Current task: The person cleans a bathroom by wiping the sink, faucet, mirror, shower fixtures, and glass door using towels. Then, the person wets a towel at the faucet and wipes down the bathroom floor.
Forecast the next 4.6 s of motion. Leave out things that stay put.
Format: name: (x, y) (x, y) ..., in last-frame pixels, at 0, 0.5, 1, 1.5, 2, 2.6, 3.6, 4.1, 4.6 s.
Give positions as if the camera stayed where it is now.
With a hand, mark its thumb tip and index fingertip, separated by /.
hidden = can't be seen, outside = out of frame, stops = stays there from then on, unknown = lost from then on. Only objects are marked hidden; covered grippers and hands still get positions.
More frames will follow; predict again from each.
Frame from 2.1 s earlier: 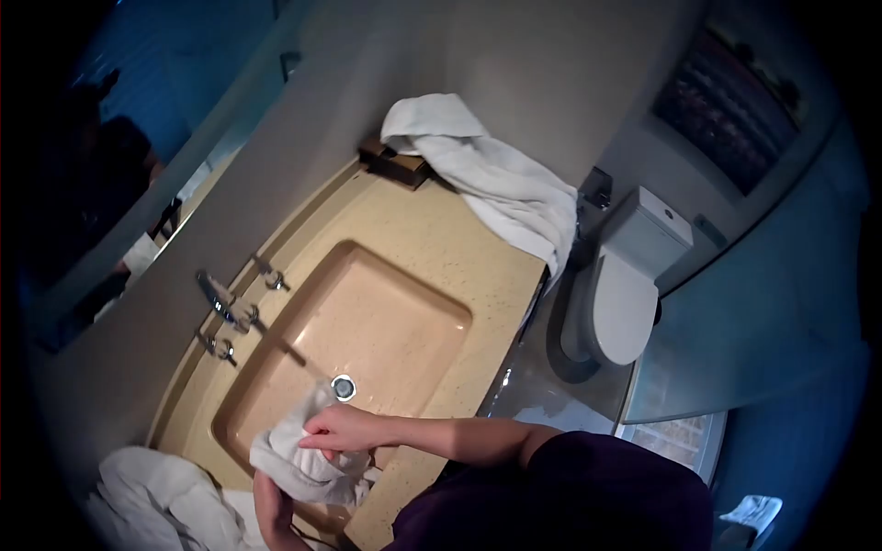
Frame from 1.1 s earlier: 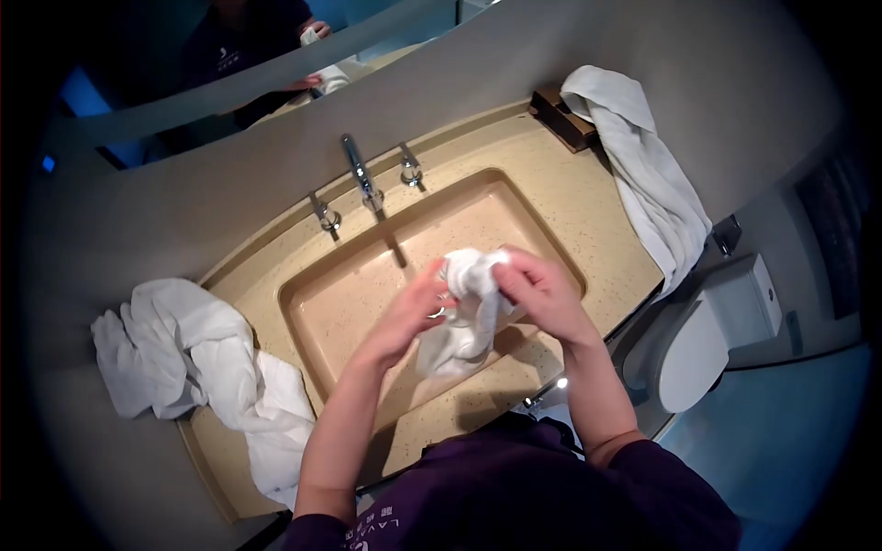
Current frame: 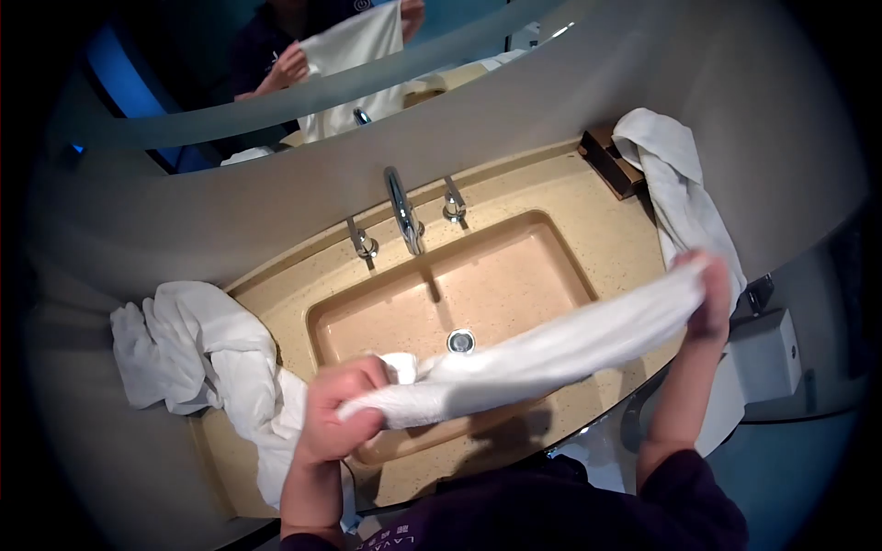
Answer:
white hand towel: (531, 358) (463, 324) (434, 262) (424, 279) (449, 287) (452, 337) (755, 430) (812, 330) (775, 292)
left hand: (382, 415)/(372, 416) (352, 251)/(331, 237) (357, 244)/(348, 223) (350, 247)/(350, 220) (367, 246)/(351, 228) (340, 366)/(337, 351) (733, 358)/(735, 354) (823, 253)/(833, 227) (818, 232)/(831, 212)
right hand: (699, 266)/(682, 273) (445, 309)/(450, 291) (412, 251)/(418, 235) (407, 257)/(415, 238) (433, 273)/(447, 251) (475, 312)/(465, 313) (765, 433)/(762, 426) (811, 334)/(822, 319) (772, 281)/(770, 270)

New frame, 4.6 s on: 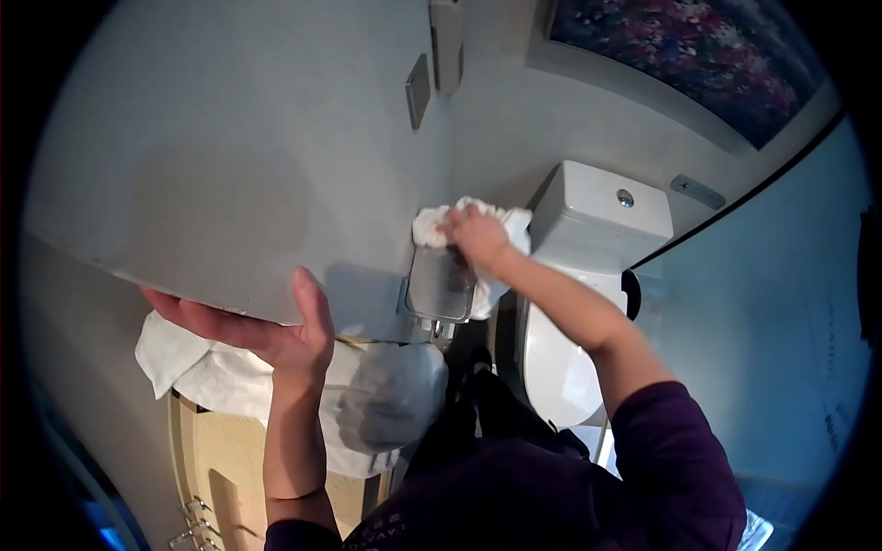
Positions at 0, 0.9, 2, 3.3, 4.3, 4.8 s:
white hand towel: (482, 241) (492, 244) (498, 292) (455, 92) (623, 154) (699, 288)
left hand: (293, 267)/(166, 278) (293, 292)/(198, 304) (296, 289)/(196, 299) (367, 329)/(336, 304) (367, 325)/(342, 296) (367, 338)/(345, 300)
right hand: (461, 237)/(442, 225) (484, 251)/(482, 247) (491, 270)/(472, 255) (466, 73)/(447, 54) (651, 135)/(655, 111) (753, 282)/(741, 264)

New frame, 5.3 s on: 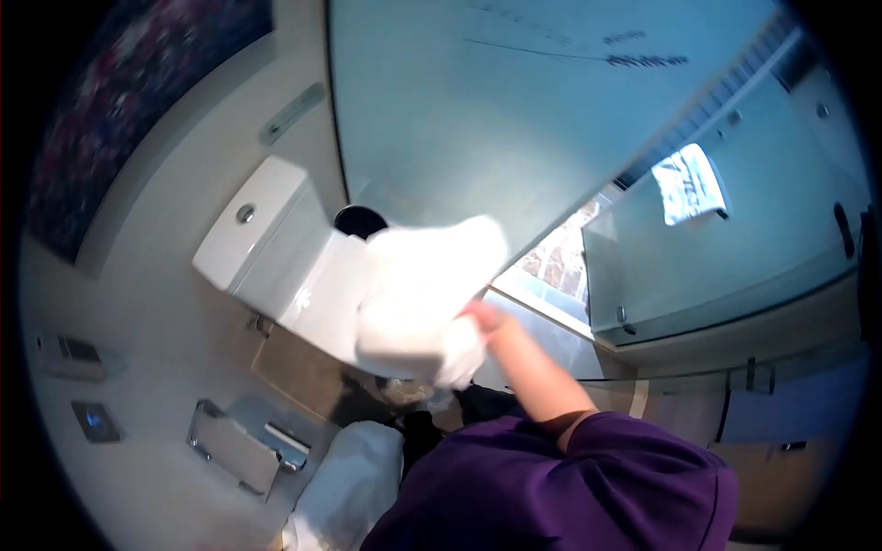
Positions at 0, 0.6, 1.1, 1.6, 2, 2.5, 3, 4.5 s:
white hand towel: (501, 249) (639, 280) (694, 217) (660, 129) (592, 50) outside (440, 12) outside

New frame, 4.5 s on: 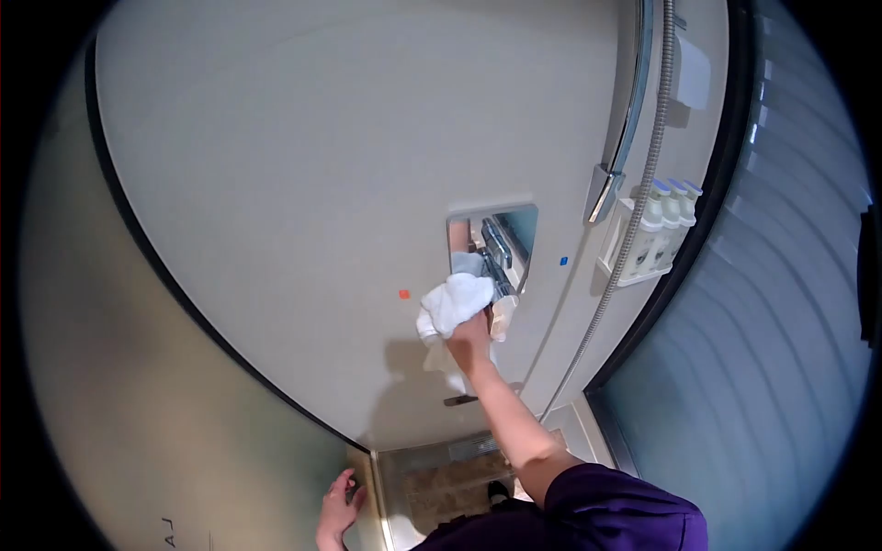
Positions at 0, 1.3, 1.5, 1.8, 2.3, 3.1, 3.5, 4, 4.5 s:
white hand towel: (452, 314) (552, 221) (555, 273) (525, 351) (495, 384) (491, 395) (481, 408) (446, 438) (486, 420)
left hand: (367, 494)/(351, 474) (375, 517)/(362, 500) (385, 499)/(372, 481) (390, 491)/(378, 473) (390, 503)/(378, 486) (387, 531)/(377, 520) stops
right hand: (447, 319)/(448, 292) (527, 215)/(539, 193) (509, 274)/(523, 252) (525, 333)/(529, 318) (491, 387)/(492, 367) (484, 391)/(500, 374) (500, 382)/(507, 388) (455, 405)/(461, 402) (487, 384)/(500, 384)

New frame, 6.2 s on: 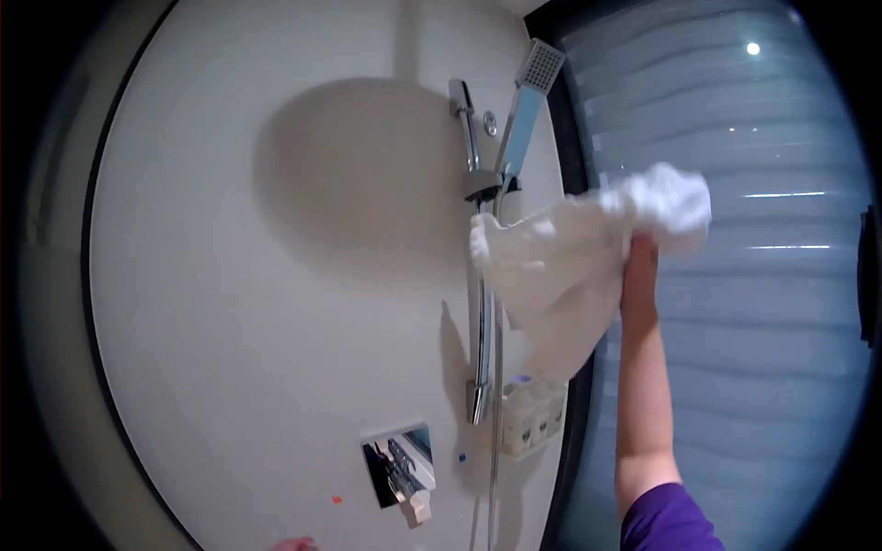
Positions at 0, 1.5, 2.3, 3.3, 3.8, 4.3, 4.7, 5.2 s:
white hand towel: (586, 255) (584, 169) (486, 101) (543, 199) (503, 230) (541, 237) (492, 272) (481, 296)
ribbed metal shower hose: (496, 434) (496, 434) (496, 434) (496, 434) (496, 434) (496, 434) (488, 352) (476, 359)
left hand: (307, 549)/(299, 525) (521, 155)/(515, 151) (508, 138)/(498, 153) (490, 301)/(484, 306) (491, 322)/(484, 308) (490, 334)/(474, 325) (500, 403)/(507, 402) (477, 427)/(481, 412)
right hand: (637, 183)/(616, 178) (549, 155)/(563, 123) (467, 97)/(469, 79) (526, 187)/(535, 161) (459, 199)/(454, 185) (525, 188)/(525, 178) (477, 218)/(477, 215) (476, 249)/(484, 238)

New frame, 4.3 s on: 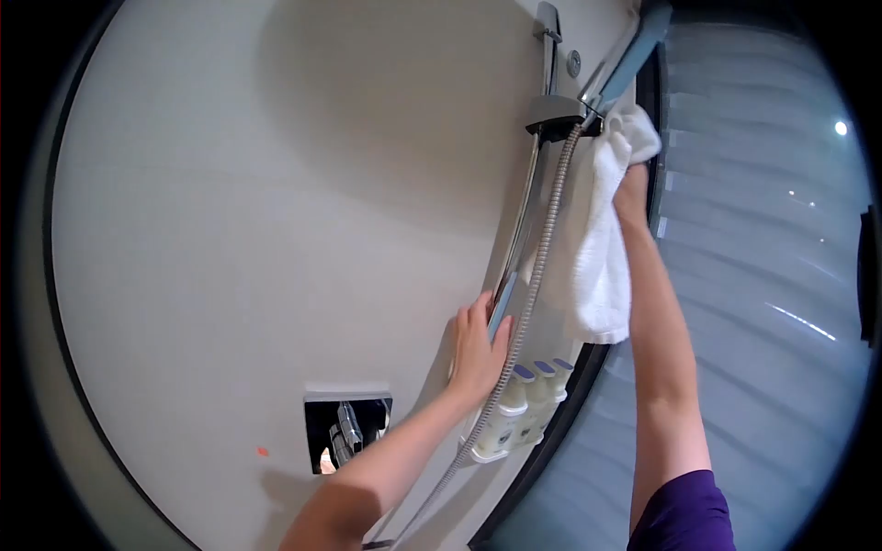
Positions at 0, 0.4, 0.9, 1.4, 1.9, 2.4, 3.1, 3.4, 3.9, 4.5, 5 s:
white hand towel: (606, 214) (529, 238) (506, 263) (460, 407) (447, 409) (446, 458) outside outside outside hidden hidden
ribbed metal shower hose: (507, 369) (502, 359) (484, 366) (410, 404) (410, 408) (408, 448) (366, 494) (356, 517) (375, 529) hidden hidden
left hand: (504, 319)/(486, 299) (496, 428)/(504, 427) (454, 458)/(465, 433) (371, 462)/(372, 422) (351, 474)/(342, 431) (366, 491)/(354, 456) (345, 533)/(337, 523) (341, 547)/(332, 535) outside unknown
right hand: (606, 144)/(607, 134) (532, 162)/(531, 158) (519, 201)/(532, 190) (439, 433)/(449, 412) (446, 388)/(458, 374) (433, 455)/(436, 436) outside/(346, 541) (365, 550)/(369, 548) outside unknown

